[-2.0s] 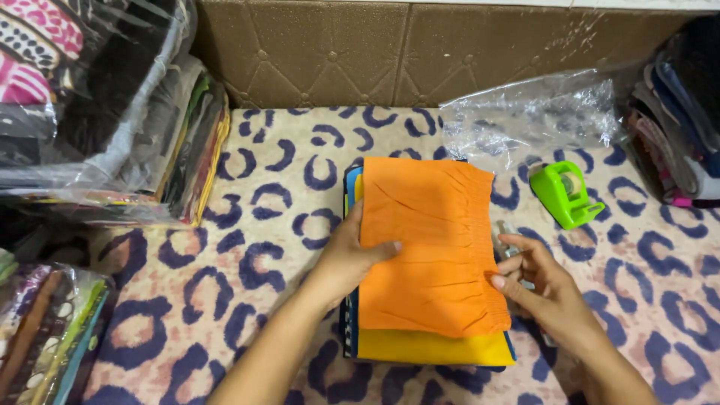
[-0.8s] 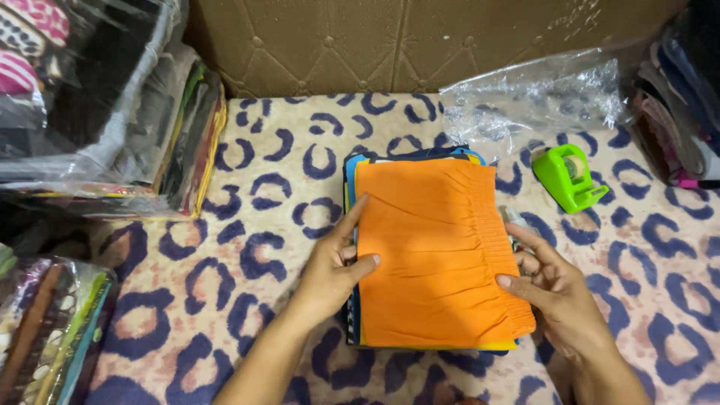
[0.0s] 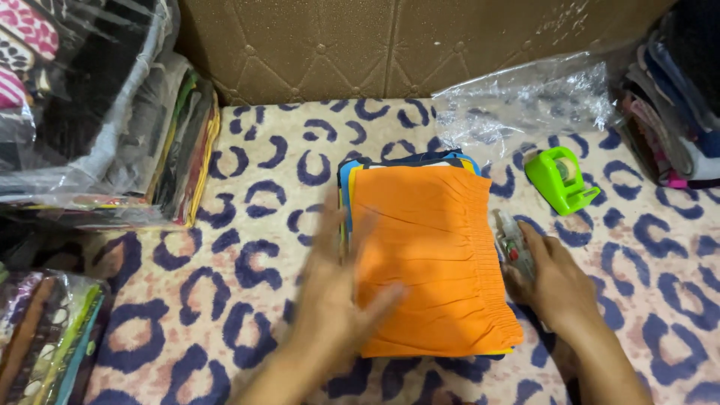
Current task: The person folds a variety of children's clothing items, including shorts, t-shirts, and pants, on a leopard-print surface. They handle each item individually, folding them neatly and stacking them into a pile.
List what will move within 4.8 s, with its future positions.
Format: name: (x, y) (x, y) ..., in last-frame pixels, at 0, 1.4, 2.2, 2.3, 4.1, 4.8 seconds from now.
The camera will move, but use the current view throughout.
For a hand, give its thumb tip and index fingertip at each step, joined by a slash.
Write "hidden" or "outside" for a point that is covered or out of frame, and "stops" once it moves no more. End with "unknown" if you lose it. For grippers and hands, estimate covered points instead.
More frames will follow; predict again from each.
navy pants with zigzag stitching: (700, 62) (700, 62) (700, 62) (700, 62) (589, 145) (429, 252)
clear spray bottle: (514, 250) (512, 284) (546, 290) stops
left hand: (403, 295)/(386, 220) (310, 211)/(307, 193) (309, 214)/(308, 196) (308, 214)/(307, 197) (380, 165)/(456, 181) (362, 244)/(345, 178)
right hand: (511, 273)/(524, 224) (493, 284)/(497, 247) (592, 207)/(615, 157) (683, 152)/outside outside (525, 294)/(524, 270)

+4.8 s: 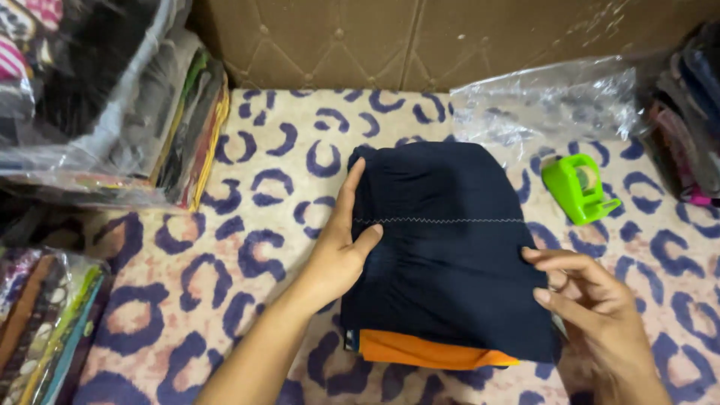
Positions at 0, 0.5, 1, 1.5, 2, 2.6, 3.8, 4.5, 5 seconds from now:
clear spray bottle: (559, 297) (559, 297) (559, 297) (547, 271) (568, 303) (556, 308) (567, 294) stops
left hand: (373, 236)/(361, 166) (377, 245)/(371, 183) (398, 255)/(371, 190) (504, 374)/(534, 324) (419, 306)/(436, 275) (332, 204)/(334, 187) (326, 200)/(331, 186) (320, 201)/(324, 187) (319, 200)/(323, 186)
right hand: (538, 300)/(540, 275) (523, 310)/(521, 284) (472, 337)/(463, 285) (539, 284)/(552, 239) (586, 300)/(616, 221) (532, 295)/(564, 250) outside unknown

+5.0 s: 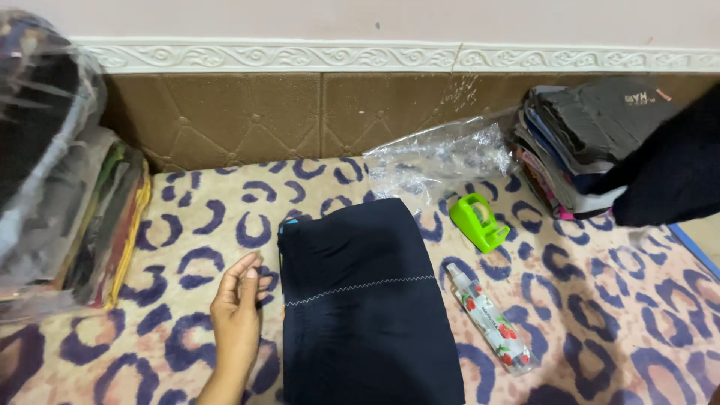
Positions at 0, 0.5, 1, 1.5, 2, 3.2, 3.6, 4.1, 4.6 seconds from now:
dark navy jeans: hidden (534, 188) (366, 340) (387, 321) (361, 323) (371, 327) stops
clear spray bottle: (491, 320) (491, 320) (491, 320) (491, 320) (491, 320) (491, 320) (502, 339) (531, 370) (483, 351)
left hand: (251, 273)/(255, 257) (230, 272)/(245, 248) (325, 295)/(297, 252) (362, 316)/(303, 234) (312, 307)/(275, 253) (375, 307)/(356, 238) (406, 346)/(372, 259) (298, 322)/(300, 294) (252, 276)/(253, 260)

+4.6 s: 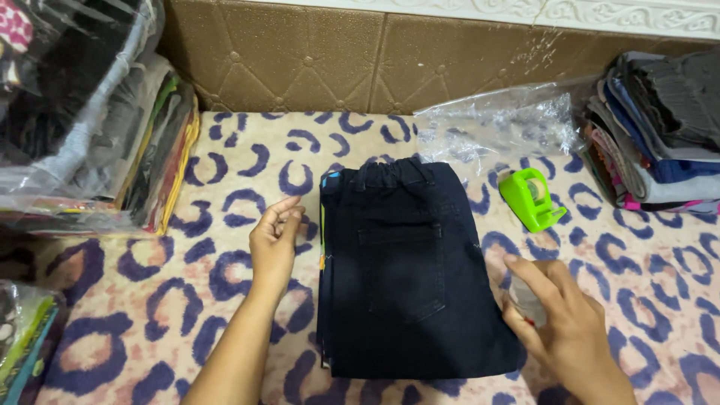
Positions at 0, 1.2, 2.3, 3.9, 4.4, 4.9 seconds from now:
charcoal PLAY HARD jeans: (681, 99) (681, 99) (717, 98) (678, 176) (482, 298) (479, 282)
clear spray bottle: (526, 313) (544, 288) (568, 306) stops
left hand: (297, 215)/(298, 201) (295, 215)/(297, 200) (298, 218)/(298, 206) (328, 225)/(343, 196) (406, 341)/(398, 293) (404, 294)/(412, 251)
right hand: (509, 308)/(514, 259) (524, 288)/(531, 231) (678, 155)/(688, 102) outside (467, 241)/(459, 194) (519, 228)/(505, 227)

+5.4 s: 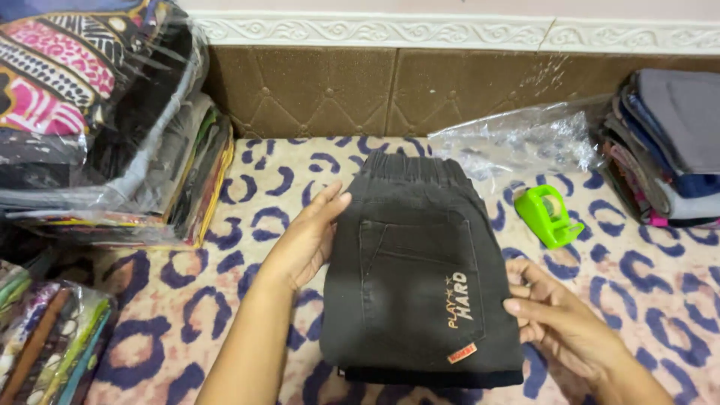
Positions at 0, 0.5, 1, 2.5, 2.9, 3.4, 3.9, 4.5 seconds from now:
charcoal PLAY HARD jeans: (419, 268) (424, 264) (428, 268) (429, 264) (423, 277) (426, 272) (426, 260) (406, 218)
stack of folded colorful clothes: (341, 246) (341, 246) (341, 246) (341, 246) (341, 246) (334, 282) (336, 278) (393, 310)
left hand: (347, 203)/(345, 185) (351, 243)/(325, 193) (341, 308)/(318, 243) (417, 240)/(399, 185) (348, 242)/(318, 236) (359, 227)/(328, 209) (358, 216)/(316, 188) (342, 183)/(311, 172)
right hand: (506, 303)/(493, 271) (509, 312)/(498, 259) (518, 311)/(506, 253) (442, 236)/(438, 188) (488, 249)/(483, 231) (481, 239)/(471, 232) (468, 214)/(474, 203) (459, 181)/(462, 177)

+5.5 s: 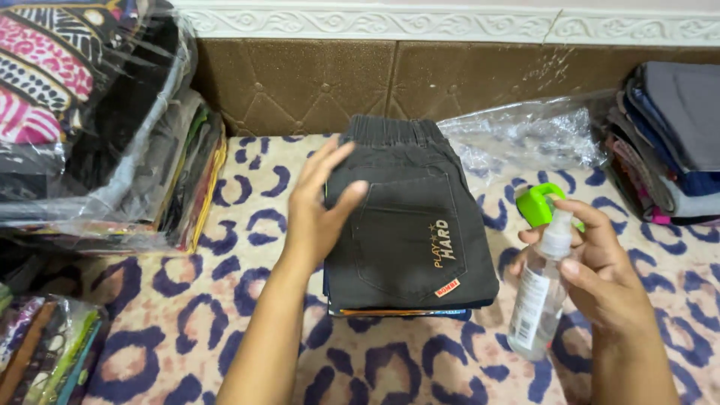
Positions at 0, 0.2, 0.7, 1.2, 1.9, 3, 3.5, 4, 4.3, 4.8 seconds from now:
light gray pants: (684, 113) (684, 113) (684, 113) (684, 113) (684, 113) hidden outside (465, 298) (534, 330) (479, 201)
clear spray bottle: (538, 290) (559, 304) (531, 258) (534, 258) (558, 300) stops
left hand: (361, 193)/(351, 150) (301, 200)/(295, 180) (291, 207)/(285, 191) (292, 206)/(287, 189) (294, 208)/(288, 190) (274, 196)/(265, 178) (562, 373)/(518, 212) (414, 268)/(416, 253) (490, 287)/(501, 260) (368, 125)/(404, 121)
right hand: (564, 267)/(559, 202) (566, 270)/(568, 204) (515, 249)/(564, 206) (509, 253)/(522, 218) (546, 251)/(557, 217) unknown

